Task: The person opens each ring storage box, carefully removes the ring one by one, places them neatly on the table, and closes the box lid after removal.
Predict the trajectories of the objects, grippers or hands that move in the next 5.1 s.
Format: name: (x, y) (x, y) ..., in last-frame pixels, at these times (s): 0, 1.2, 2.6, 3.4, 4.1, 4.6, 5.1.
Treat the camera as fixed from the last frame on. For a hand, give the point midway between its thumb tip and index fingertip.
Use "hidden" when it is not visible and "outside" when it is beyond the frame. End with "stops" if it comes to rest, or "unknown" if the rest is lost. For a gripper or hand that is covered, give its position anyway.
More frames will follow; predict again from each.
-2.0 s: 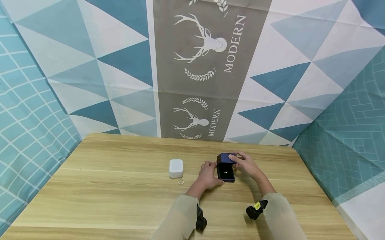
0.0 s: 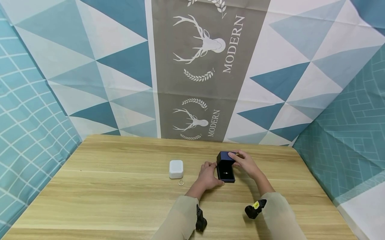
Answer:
right hand: (227, 155) (228, 154) (235, 160) (233, 167) (228, 173) (225, 174) (225, 176)

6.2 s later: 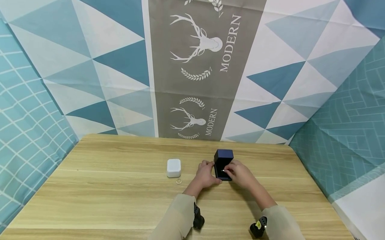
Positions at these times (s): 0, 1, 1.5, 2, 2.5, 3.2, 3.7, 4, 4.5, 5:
small ring with gem: (224, 171) (224, 171) (226, 171) (229, 170) (233, 170) (236, 171) stops
right hand: (223, 173) (224, 175) (226, 174) (229, 173) (232, 174) (236, 175) stops

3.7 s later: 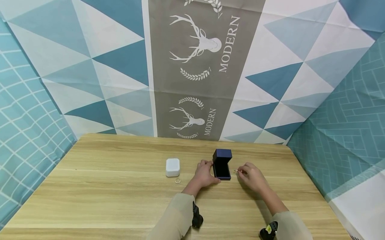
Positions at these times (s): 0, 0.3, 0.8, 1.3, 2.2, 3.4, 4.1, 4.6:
right hand: (236, 175) (237, 175) (237, 175) (235, 177) (233, 178) (232, 170) (234, 160) (232, 154)

